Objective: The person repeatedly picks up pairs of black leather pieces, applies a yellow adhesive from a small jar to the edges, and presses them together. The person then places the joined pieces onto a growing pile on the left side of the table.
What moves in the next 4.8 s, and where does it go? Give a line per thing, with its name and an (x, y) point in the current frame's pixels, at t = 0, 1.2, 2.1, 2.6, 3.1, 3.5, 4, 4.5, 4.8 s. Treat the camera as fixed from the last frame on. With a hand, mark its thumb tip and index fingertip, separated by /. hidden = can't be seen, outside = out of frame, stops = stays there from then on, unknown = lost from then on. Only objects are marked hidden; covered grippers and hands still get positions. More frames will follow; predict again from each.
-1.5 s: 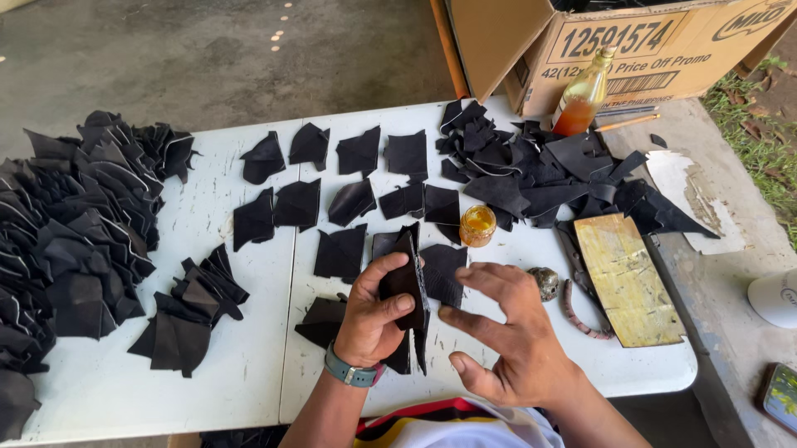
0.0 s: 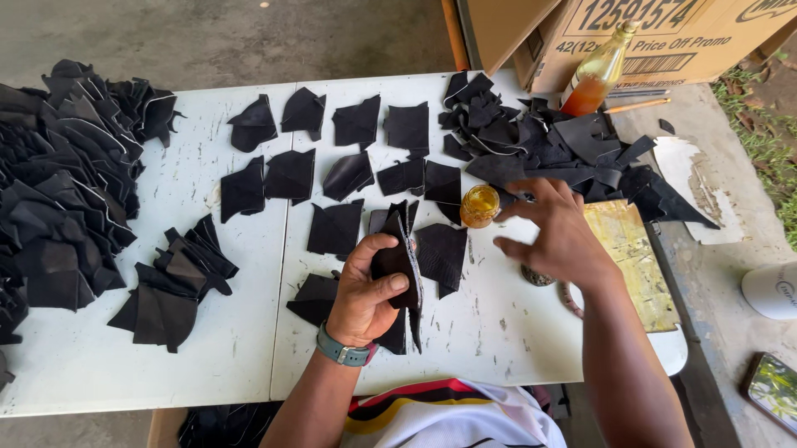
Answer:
black leather pieces with pointed tail: (398, 268) (401, 252) (390, 247) (396, 246) (401, 248) (393, 241) (405, 258) (401, 246) (397, 244)
left hand: (403, 279)/(394, 241) (408, 269)/(395, 232) (400, 269)/(384, 244) (405, 261)/(389, 238) (412, 262)/(397, 241) (404, 257)/(389, 237) (412, 276)/(397, 247) (410, 267)/(397, 245) (407, 262)/(392, 236)
right hand: (498, 246)/(493, 218) (450, 318)/(445, 277) (475, 226)/(477, 198) (488, 308)/(485, 262) (463, 335)/(447, 277) (459, 338)/(451, 293) (455, 325)/(453, 266) (450, 315)/(445, 265) (448, 307)/(449, 276)

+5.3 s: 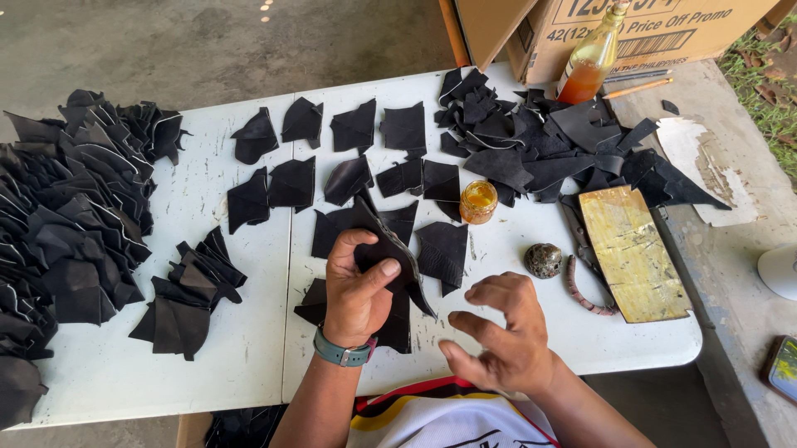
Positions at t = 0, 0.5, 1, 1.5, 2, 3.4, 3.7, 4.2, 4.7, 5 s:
black leather pieces with pointed tail: (387, 253) (401, 262) (414, 291) (418, 315) (403, 307) (285, 250) stops
squarish black leather pieces: (174, 326) (174, 326) (174, 326) (174, 326) (174, 326) (175, 313) (178, 312) (177, 310) (165, 317) (304, 303)
left hand: (392, 264)/(375, 239) (407, 281)/(391, 252) (413, 312)/(414, 254) (405, 341)/(428, 275) (405, 319)/(410, 270) (206, 320)/(157, 300) (204, 314)/(162, 298) (195, 313)/(170, 302) (182, 319)/(154, 310) (315, 309)/(291, 285)
right hand: (439, 340)/(450, 316) (450, 371)/(436, 316) (449, 351)/(446, 291) (458, 320)/(454, 261) (488, 282)/(495, 230) (503, 272)/(523, 232) (501, 275)/(520, 234) (493, 279)/(512, 233) (485, 289)/(501, 241) (385, 330)/(392, 254)

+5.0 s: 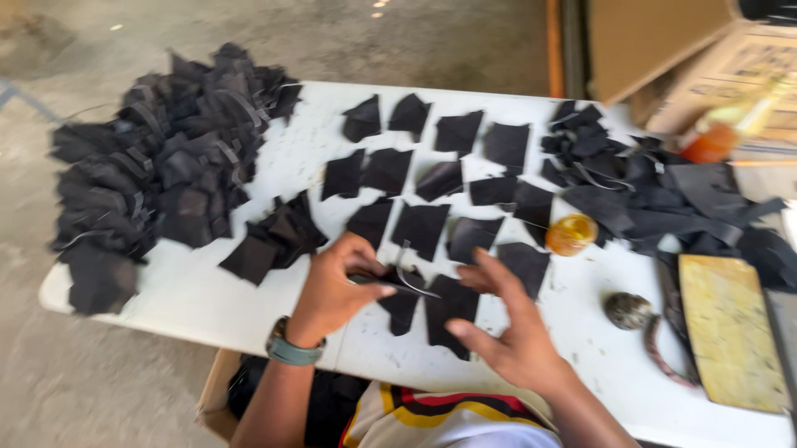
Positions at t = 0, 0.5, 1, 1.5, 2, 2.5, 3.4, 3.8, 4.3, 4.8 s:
squarish black leather pieces: (392, 281) (508, 267) (508, 270) (519, 301) (526, 319) (560, 365) (570, 356) (537, 304) (552, 301) (545, 310)
small jar of yellow adhesive: (570, 234) (570, 234) (570, 234) (570, 234) (570, 234) (569, 227) (584, 227) (582, 231) (608, 235) (608, 235)
left hand: (388, 289)/(372, 261) (500, 289)/(501, 250) (492, 286)/(488, 243) (494, 314)/(503, 275) (493, 336)/(522, 324) (524, 385)/(520, 381) (534, 366)/(530, 365) (528, 326)/(542, 295) (522, 317)/(534, 279) (517, 323)/(530, 286)
right hand: (456, 328)/(484, 256) (510, 303)/(560, 238) (514, 320)/(561, 288) (534, 276)/(554, 210) (568, 270)/(577, 235) (568, 243)/(572, 208) (576, 240)/(587, 205) (563, 262)/(579, 234) (626, 352)/(597, 292) (618, 325)/(615, 257)

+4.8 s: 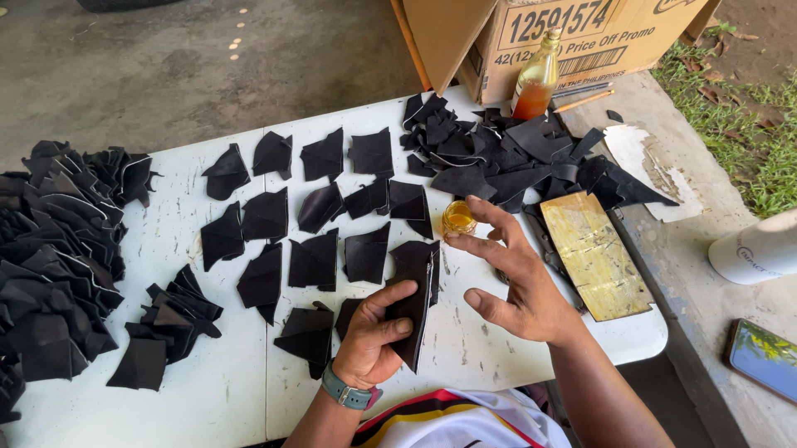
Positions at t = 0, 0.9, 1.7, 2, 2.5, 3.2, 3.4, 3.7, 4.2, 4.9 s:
squarish black leather pieces: (411, 309) (408, 310) (409, 305) (406, 306) (392, 307) (409, 303) (405, 297) (404, 291) (401, 288) (395, 283)
left hand: (408, 325)/(412, 286) (403, 322)/(408, 283) (404, 321)/(408, 280) (402, 318)/(405, 278) (386, 323)/(391, 283) (406, 321)/(405, 280) (402, 315)/(400, 274) (401, 312)/(398, 270) (409, 310)/(405, 270) (396, 307)/(386, 264)
right hand: (472, 300)/(455, 241) (450, 327)/(435, 279) (440, 322)/(433, 277) (438, 347)/(423, 304) (450, 251)/(456, 222) (455, 348)/(436, 285) (456, 362)/(431, 317) (441, 375)/(422, 324) (442, 364)/(420, 306) (432, 371)/(420, 320)

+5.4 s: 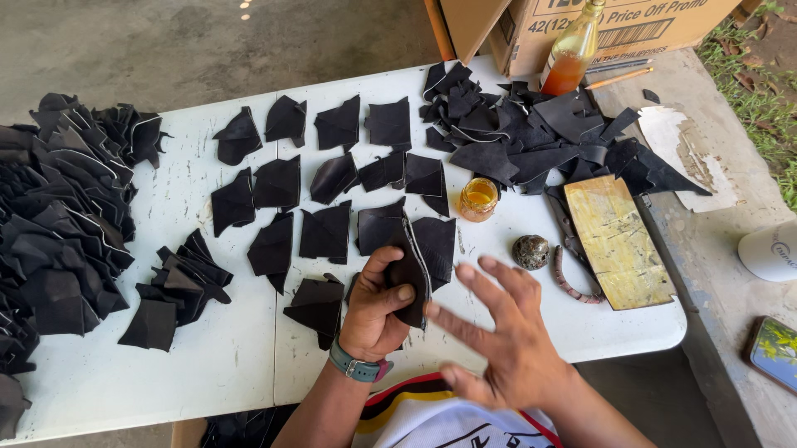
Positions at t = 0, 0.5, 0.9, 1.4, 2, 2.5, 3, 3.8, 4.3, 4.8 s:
squarish black leather pieces: (410, 274) (411, 285) (406, 283) (406, 283) (414, 287) (410, 276) (419, 302) (419, 295) (411, 273) (410, 285)
left hand: (407, 290)/(399, 252) (406, 299)/(398, 267) (405, 293)/(397, 261) (404, 298)/(399, 262) (408, 304)/(407, 264) (406, 297)/(404, 257) (413, 317)/(419, 280) (413, 303)/(416, 261) (404, 285)/(398, 246) (408, 294)/(405, 253)
right hand: (444, 368)/(433, 312) (444, 347)/(437, 291) (440, 367)/(427, 311) (433, 355)/(426, 307) (449, 354)/(440, 306) (431, 407)/(410, 358) (460, 308)/(454, 260) (452, 362)/(432, 313) (444, 378)/(431, 332) (447, 352)/(436, 299)

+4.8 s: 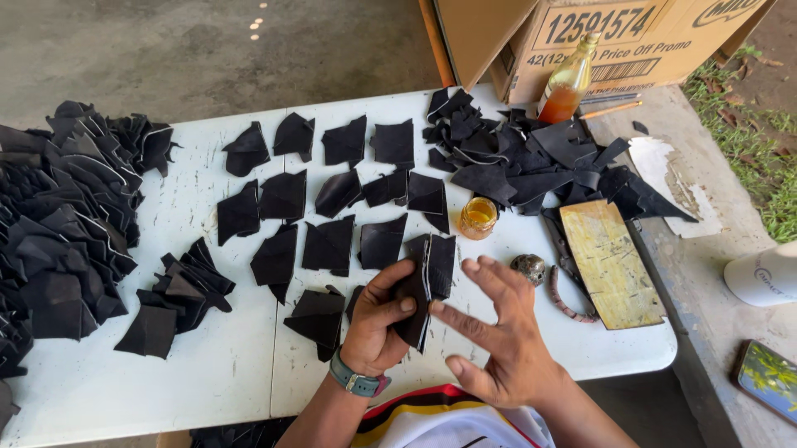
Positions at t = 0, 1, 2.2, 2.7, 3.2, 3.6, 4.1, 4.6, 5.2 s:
squarish black leather pieces: (415, 296) (253, 332) (260, 342) stops
angular black leather pieces: (148, 331) (148, 331) (173, 316) (296, 315) (426, 286) (427, 294) (432, 295) (427, 273) (421, 278)
left hand: (411, 306)/(410, 265) (259, 332)/(243, 303) (170, 307)/(136, 293) (282, 308)/(266, 293) (429, 262)/(418, 251) (436, 266)/(425, 257) (439, 259)/(428, 248) (429, 278)/(421, 254) (430, 288)/(423, 267)
right hand: (451, 361)/(441, 309) (475, 292)/(483, 234) (362, 345)/(351, 292) (364, 301)/(370, 243) (452, 271)/(472, 220) (450, 279)/(459, 228) (450, 282)/(465, 231) (452, 321)/(496, 247) (460, 327)/(478, 269)

